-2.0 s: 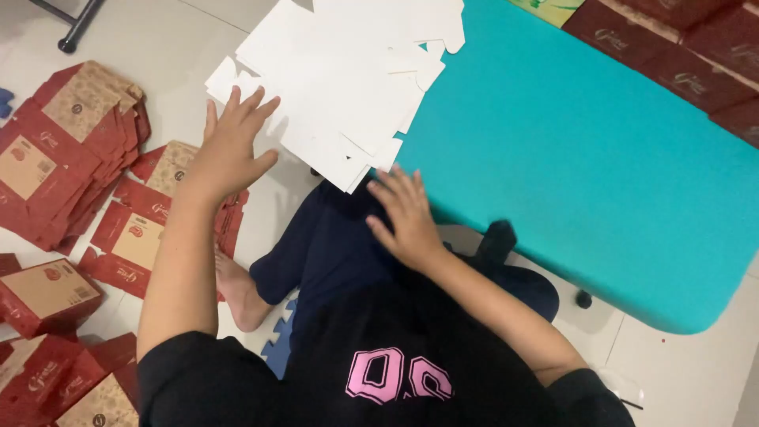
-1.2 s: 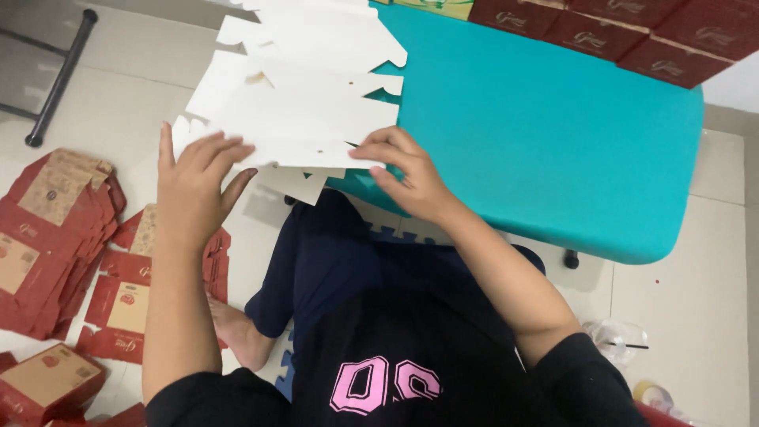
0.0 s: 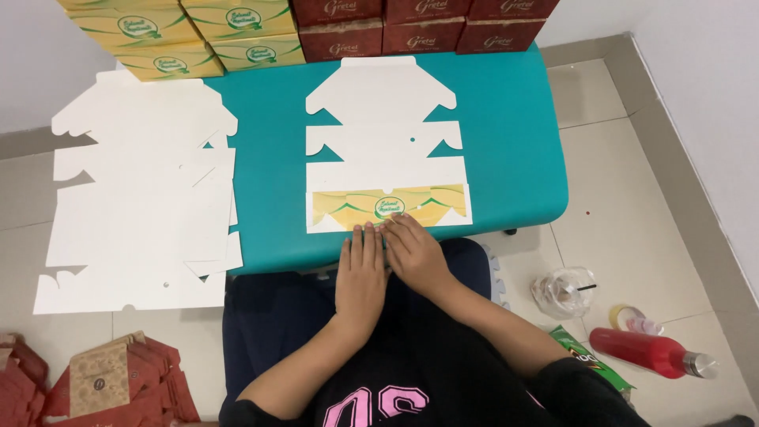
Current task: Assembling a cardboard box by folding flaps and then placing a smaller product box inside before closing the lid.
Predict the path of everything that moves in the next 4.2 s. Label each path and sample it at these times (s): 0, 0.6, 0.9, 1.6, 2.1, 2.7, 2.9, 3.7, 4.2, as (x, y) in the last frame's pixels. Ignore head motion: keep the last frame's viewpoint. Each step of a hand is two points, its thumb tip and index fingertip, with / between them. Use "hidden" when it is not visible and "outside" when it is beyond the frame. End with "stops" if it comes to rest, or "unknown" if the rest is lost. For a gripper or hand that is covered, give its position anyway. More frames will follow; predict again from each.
yellow and white cardboard box blank: (385, 152) (378, 156) (380, 157) (380, 156) (383, 157) (393, 185) (396, 175) (391, 176) (386, 178)
left hand: (389, 267)/(377, 233) (396, 267)/(385, 228) (387, 271)/(369, 232) (380, 264)/(365, 227) (372, 266)/(352, 232) (414, 278)/(413, 237) (418, 266)/(399, 220) (392, 263)/(376, 224) (379, 262)/(351, 228)
right hand: (384, 240)/(379, 226) (414, 236)/(407, 228) (402, 235)/(393, 227) (397, 236)/(391, 228) (421, 230)/(409, 216) (437, 182)/(431, 174) (423, 159)/(414, 147) (427, 220)/(422, 220) (410, 222)/(402, 216)

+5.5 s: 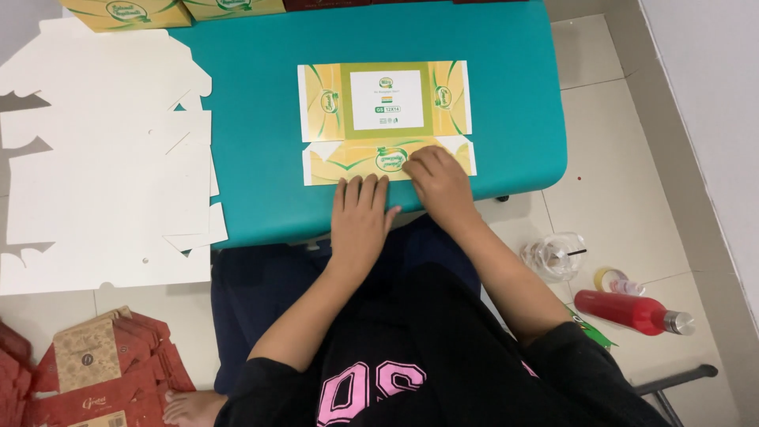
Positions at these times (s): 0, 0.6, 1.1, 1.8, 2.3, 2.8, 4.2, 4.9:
yellow and white cardboard box blank: (387, 121) (381, 122) (384, 121) (494, 32) (423, 119) (402, 122) (404, 123) (399, 115)
left hand: (399, 208)/(386, 178) (409, 222)/(391, 178) (367, 218)/(346, 185) (334, 213)/(320, 181) (344, 201)/(367, 184) (296, 184)/(294, 184) (331, 204)/(330, 181) (344, 203)/(342, 176)
right hand: (411, 168)/(404, 165) (431, 173)/(427, 179) (467, 151)/(466, 131) (501, 115)/(489, 83) (383, 202)/(370, 184) (352, 210)/(347, 182) (358, 226)/(348, 188) (382, 159)/(392, 137)

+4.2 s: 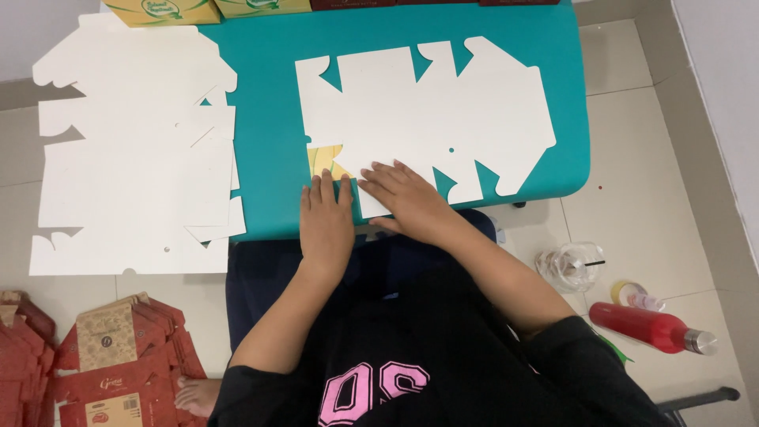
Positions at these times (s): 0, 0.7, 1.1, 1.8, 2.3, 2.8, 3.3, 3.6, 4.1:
left hand: (345, 200)/(345, 178) (358, 199)/(357, 172) (357, 199)/(355, 176) (415, 204)/(386, 167) (449, 209)/(418, 158) (453, 219)/(439, 162) (466, 213)/(442, 163) (466, 210)/(463, 158) (471, 223)/(450, 170)
right hand: (371, 223)/(362, 185) (397, 158)/(408, 136) (414, 172)/(410, 169) (418, 200)/(419, 170) (467, 160)/(477, 129) (446, 168)/(448, 159) (462, 167)/(463, 160) (464, 211)/(467, 170) (497, 156)/(516, 135)

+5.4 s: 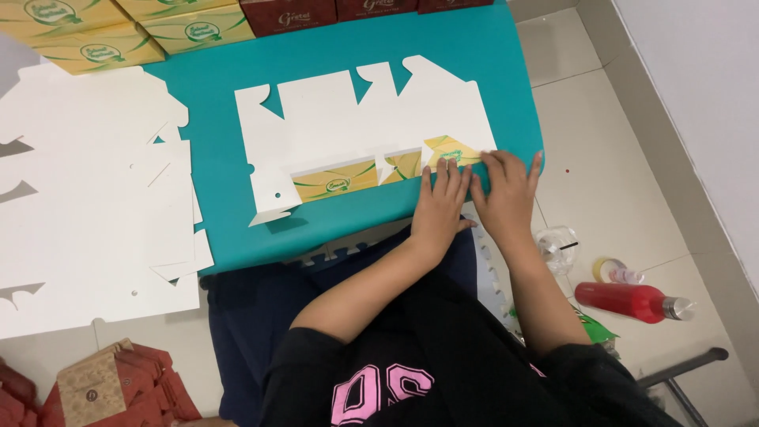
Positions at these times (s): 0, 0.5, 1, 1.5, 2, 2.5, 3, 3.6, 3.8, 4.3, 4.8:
yellow and white cardboard box blank: (368, 133) (362, 133) (361, 131) (364, 140) (409, 156) (390, 139) (384, 136) stops
left hand: (473, 225)/(467, 166) (481, 221)/(472, 165) (485, 216)/(470, 164) (470, 204)/(476, 193) (348, 251)/(363, 247) (279, 213)/(270, 195) (304, 211)/(274, 187) (309, 203)/(284, 182) (315, 202)/(290, 179) (339, 210)/(312, 177) (341, 203)/(338, 176)
right hand: (476, 174)/(482, 155) (483, 167)/(482, 143) (466, 109)/(463, 86) (512, 163)/(484, 122) (454, 239)/(440, 230) (318, 191)/(302, 181) (304, 176)/(293, 161) (337, 193)/(330, 183) (342, 192)/(333, 180) (343, 210)/(341, 183) (377, 214)/(372, 191)

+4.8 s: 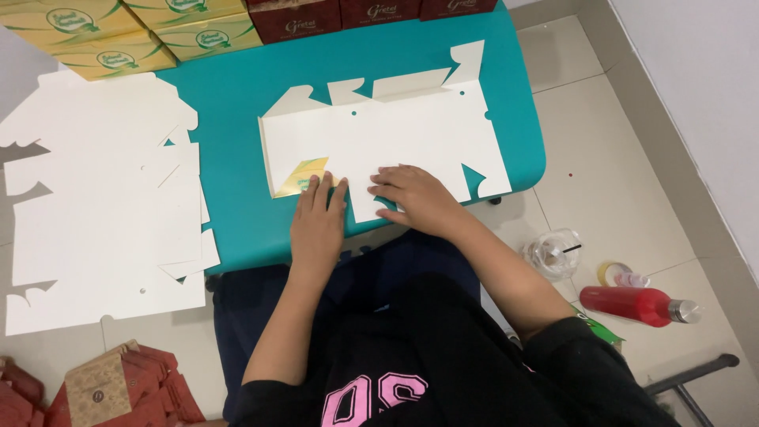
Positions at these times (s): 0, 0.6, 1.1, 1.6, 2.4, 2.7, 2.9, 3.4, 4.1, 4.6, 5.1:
left hand: (344, 203)/(341, 177) (350, 204)/(341, 178) (350, 203)/(334, 174) (367, 207)/(350, 179) (378, 203)/(366, 174) (393, 203)/(387, 173) (398, 201)/(389, 172) (409, 206)/(393, 170) (422, 219)/(392, 172) (453, 224)/(428, 166) (483, 211)/(451, 162)
right hand: (379, 213)/(375, 191) (388, 199)/(378, 185) (370, 181)/(370, 177) (363, 189)/(354, 176) (380, 207)/(374, 181) (426, 215)/(412, 189) (431, 188)/(432, 171) (429, 156)/(434, 152) (441, 173)/(444, 165) (435, 181)/(443, 163) (499, 173)/(490, 159)

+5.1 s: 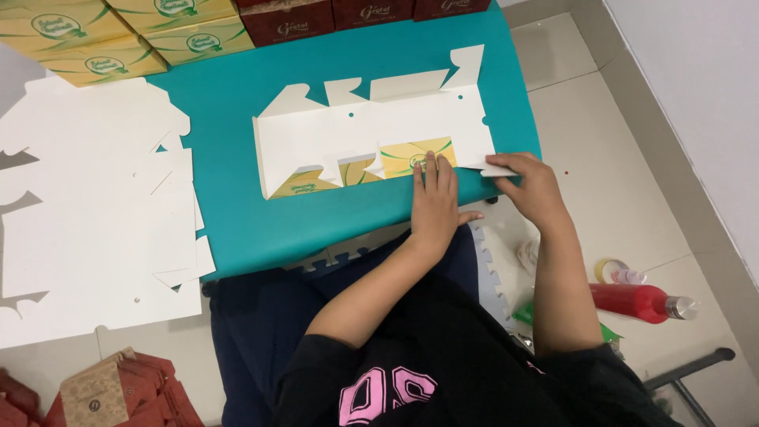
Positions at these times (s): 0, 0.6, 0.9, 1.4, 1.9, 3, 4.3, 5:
yellow and white cardboard box blank: (375, 133) (378, 134) (376, 134) (383, 134) (382, 135) (373, 136) (384, 125) (391, 124)
left hand: (482, 217)/(450, 167) (487, 218)/(467, 160) (483, 215)/(465, 160) (434, 159)/(441, 139) (429, 167)/(441, 149) (372, 190)/(350, 162) (425, 159)/(431, 150) (406, 172)/(418, 168)
right hand: (497, 179)/(489, 164) (480, 155)/(483, 143) (478, 153)/(487, 137) (477, 163)/(485, 160) (468, 153)/(469, 140) (432, 161)/(433, 156) (430, 163)/(431, 154) (470, 137)/(471, 113)

